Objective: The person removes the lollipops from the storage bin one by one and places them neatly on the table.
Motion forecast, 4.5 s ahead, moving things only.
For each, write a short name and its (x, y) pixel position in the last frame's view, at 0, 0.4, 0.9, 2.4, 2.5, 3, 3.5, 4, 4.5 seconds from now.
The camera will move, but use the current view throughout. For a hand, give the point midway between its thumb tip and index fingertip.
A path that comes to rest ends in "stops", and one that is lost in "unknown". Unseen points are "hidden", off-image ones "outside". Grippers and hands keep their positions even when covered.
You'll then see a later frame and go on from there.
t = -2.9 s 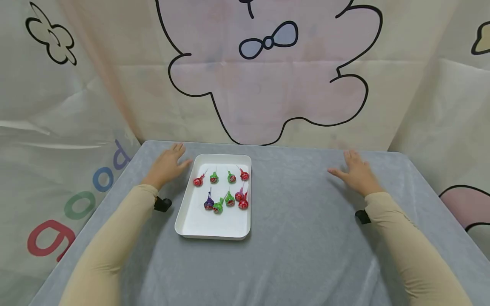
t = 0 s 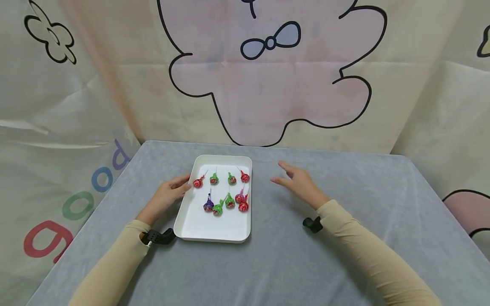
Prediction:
green-wrapped lollipop: (232, 179) (232, 179) (232, 179) (232, 179) (232, 179) (230, 178) (231, 177) (236, 169) (254, 158)
right hand: (278, 170) (265, 170) (252, 171) (232, 175) (231, 176) (231, 179) (231, 181) (236, 172) (255, 160)

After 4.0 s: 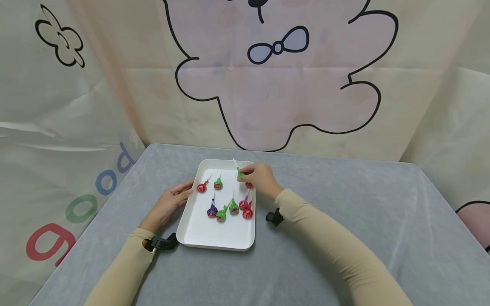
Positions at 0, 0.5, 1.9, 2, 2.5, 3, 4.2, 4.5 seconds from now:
green-wrapped lollipop: (240, 174) (259, 164) (274, 163) stops
right hand: (241, 176) (260, 165) (277, 165) (277, 165) (277, 166) (276, 159) (242, 171) (235, 171)

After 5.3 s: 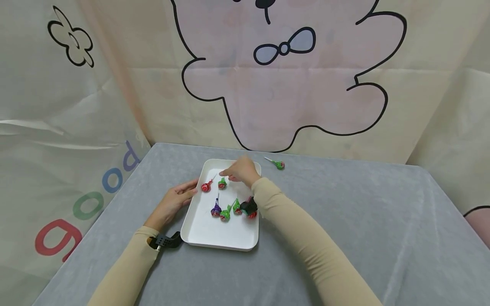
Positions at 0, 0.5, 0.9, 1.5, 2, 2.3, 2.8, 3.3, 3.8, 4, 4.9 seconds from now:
green-wrapped lollipop: (222, 184) (222, 184) (222, 183) (222, 181) (226, 173) (237, 168) (263, 167) (279, 173) stops
right hand: (225, 175) (223, 180) (223, 183) (224, 184) (229, 175) (240, 170) (266, 168) (282, 174) (285, 177) (284, 175) (284, 172)

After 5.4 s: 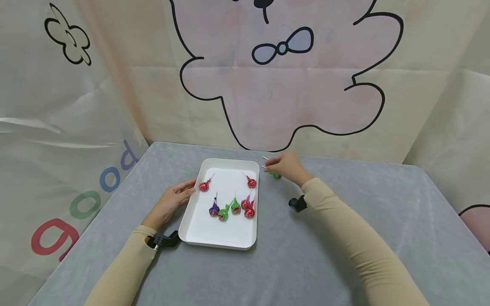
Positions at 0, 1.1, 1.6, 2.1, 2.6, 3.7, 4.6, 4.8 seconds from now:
red-wrapped lollipop: (204, 185) (204, 185) (204, 185) (204, 185) (204, 188) (201, 190) (219, 174) (229, 174)
right hand: (267, 168) (221, 175) (211, 180) (210, 182) (209, 183) (201, 192) (219, 174) (229, 173)

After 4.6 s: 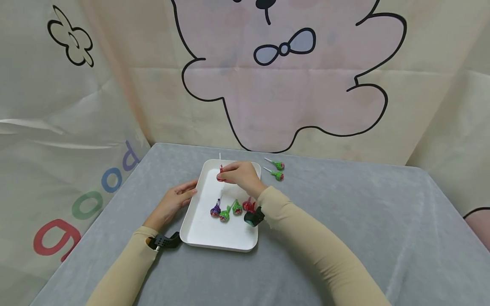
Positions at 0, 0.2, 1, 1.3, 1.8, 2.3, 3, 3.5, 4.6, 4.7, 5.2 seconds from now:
red-wrapped lollipop: (220, 175) (230, 175) (268, 181) (275, 183) (279, 186) stops
right hand: (221, 175) (231, 174) (270, 184) (277, 185) (281, 188) (281, 188) (281, 185) (273, 173) (243, 173) (240, 175) (230, 182)

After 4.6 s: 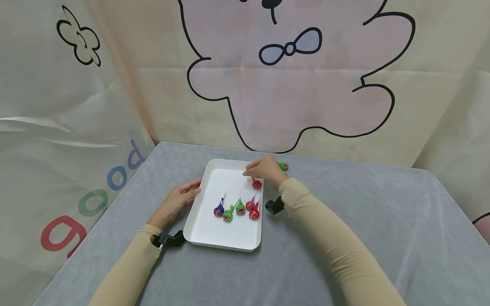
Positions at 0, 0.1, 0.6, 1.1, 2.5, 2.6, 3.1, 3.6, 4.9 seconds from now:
purple-wrapped lollipop: (219, 210) (219, 210) (219, 210) (219, 210) (218, 210) (219, 210) (225, 198) (251, 185) (284, 201)
right hand: (247, 174) (244, 175) (234, 181) (230, 190) (220, 200) (220, 199) (224, 187) (250, 174) (277, 193)

